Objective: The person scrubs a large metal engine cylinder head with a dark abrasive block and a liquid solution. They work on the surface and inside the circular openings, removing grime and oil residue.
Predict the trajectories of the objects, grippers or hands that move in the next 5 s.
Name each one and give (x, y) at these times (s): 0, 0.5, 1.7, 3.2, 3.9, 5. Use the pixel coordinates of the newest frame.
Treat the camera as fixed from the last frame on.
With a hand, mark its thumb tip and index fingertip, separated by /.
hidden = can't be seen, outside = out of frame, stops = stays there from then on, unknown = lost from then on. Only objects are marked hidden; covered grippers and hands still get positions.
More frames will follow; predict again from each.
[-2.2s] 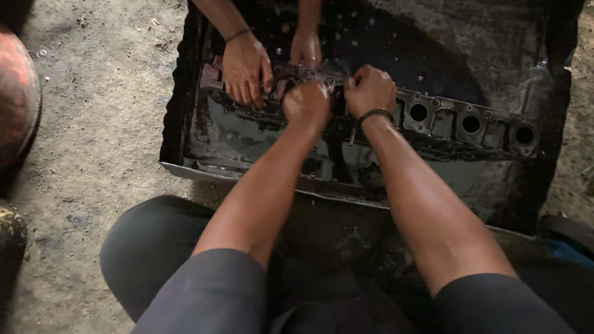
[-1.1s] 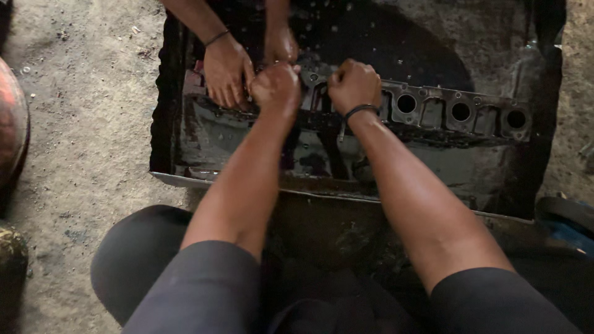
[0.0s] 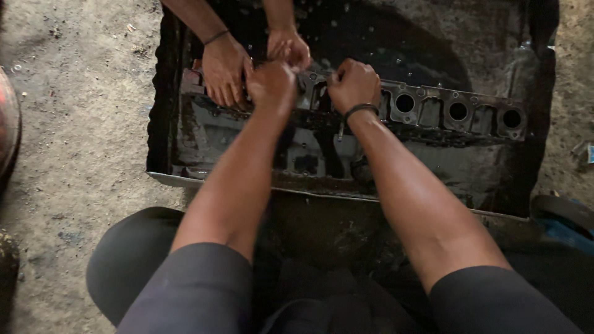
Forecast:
dark abrasive block: (296, 83) (297, 86) (297, 84) (319, 92) (302, 80) (311, 91)
left hand: (295, 70)/(282, 78) (286, 55)/(282, 37) (301, 73)/(293, 82) (303, 76)/(296, 82) (294, 67)/(286, 73) (308, 72)/(297, 82)

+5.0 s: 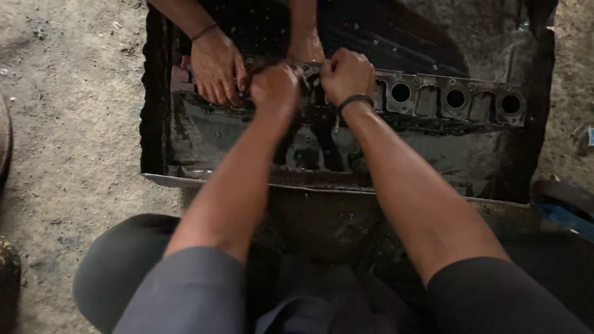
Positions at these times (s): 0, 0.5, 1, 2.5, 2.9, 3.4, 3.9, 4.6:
dark abrasive block: (301, 85) (291, 74) (297, 73) (307, 102) (304, 78) (299, 79) (297, 84) (300, 114)
left hand: (297, 67)/(287, 77) (285, 59)/(277, 71) (296, 54)/(282, 68) (302, 84)/(292, 98) (296, 60)/(292, 72) (290, 61)/(287, 73) (291, 65)/(285, 79) (300, 102)/(282, 110)

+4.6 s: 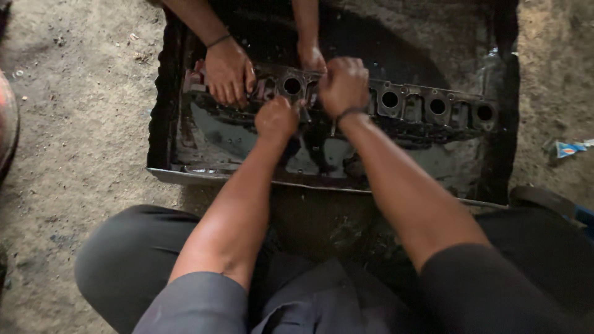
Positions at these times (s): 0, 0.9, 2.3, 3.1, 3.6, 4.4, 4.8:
dark abrasive block: (301, 113) (326, 133) (347, 139) (337, 128) (343, 134) (339, 134) (337, 133)
left hand: (302, 101)/(284, 109) (323, 124)/(323, 124) (335, 130)/(342, 122) (332, 134)/(339, 119) (334, 125)/(340, 117) (329, 124)/(334, 122) (331, 129)/(331, 126)
right hand: (325, 72)/(329, 70) (323, 147)/(330, 122) (359, 129)/(353, 126) (348, 133)/(345, 125) (355, 134)/(348, 122) (339, 137)/(335, 130) (344, 134)/(343, 126)

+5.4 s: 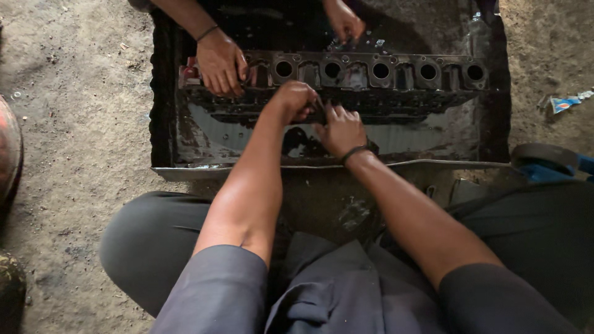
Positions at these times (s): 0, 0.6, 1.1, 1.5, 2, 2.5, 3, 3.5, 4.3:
dark abrasive block: (320, 111) (322, 105) (314, 111) (308, 92) (288, 56) (287, 41) (290, 40) (290, 39) (296, 61)
left hand: (314, 94)/(316, 97) (323, 93)/(317, 95) (320, 99)/(317, 100) (287, 75)/(289, 76) (270, 79)/(259, 49) (266, 86)/(259, 55) (267, 78)/(259, 54) (265, 83)/(258, 51) (267, 88)/(257, 53)
right hand: (315, 126)/(328, 102) (319, 110)/(317, 117) (315, 109)/(314, 116) (305, 100)/(318, 99) (284, 68)/(287, 48) (282, 56)/(285, 33) (285, 51)/(287, 34) (283, 51)/(291, 38) (288, 70)/(294, 60)

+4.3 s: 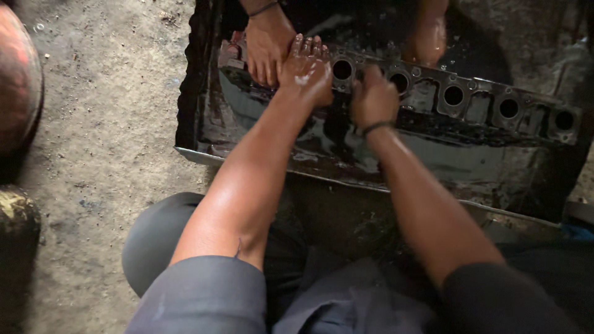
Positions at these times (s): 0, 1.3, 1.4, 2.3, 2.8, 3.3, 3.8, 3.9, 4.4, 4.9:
dark abrasive block: (368, 72) (355, 38) (347, 42) (345, 35) (341, 51) (342, 55) (341, 70) (340, 71) (345, 68) (340, 72)
left hand: (322, 90)/(323, 45) (322, 74)/(324, 48) (320, 82)/(323, 49) (316, 71)/(311, 44) (314, 65)/(311, 39) (313, 61)/(310, 40) (312, 64)/(310, 37) (311, 65)/(309, 41) (313, 61)/(310, 36) (317, 65)/(311, 43)
right hand: (354, 80)/(365, 69) (350, 52)/(356, 37) (348, 47)/(346, 48) (336, 55)/(340, 39) (335, 65)/(339, 51) (337, 76)/(342, 58) (334, 80)/(339, 66) (333, 83)/(338, 71) stops

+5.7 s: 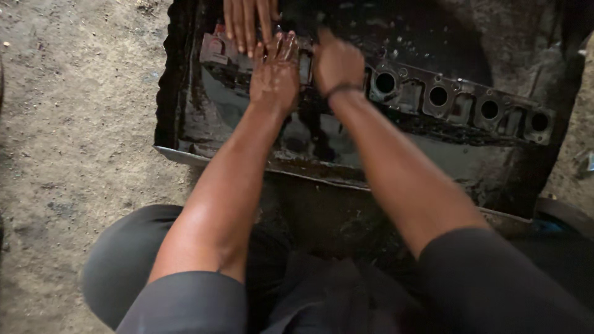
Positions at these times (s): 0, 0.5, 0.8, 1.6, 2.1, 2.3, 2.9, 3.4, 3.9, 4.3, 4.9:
dark abrasive block: (322, 33) (326, 38) (320, 54) (315, 33) (321, 40) (302, 35) (276, 35) (282, 32) (280, 30) (326, 45) (317, 34)
left hand: (291, 71)/(294, 36) (296, 93)/(294, 48) (287, 91)/(288, 44) (299, 82)/(251, 22) (296, 92)/(248, 25) (293, 95)/(247, 29) (286, 79)/(249, 18) (288, 83)/(256, 30) (288, 77)/(256, 21) (294, 90)/(251, 31) (295, 87)/(251, 32)
right hand: (316, 49)/(323, 43) (316, 47)/(324, 38) (316, 60)/(320, 52) (312, 48)/(317, 45) (312, 52)/(320, 50) (295, 47)/(304, 45) (275, 47)/(279, 42) (281, 43)/(284, 30) (283, 38)/(288, 30) (318, 52)/(326, 46) (313, 44)/(313, 39)

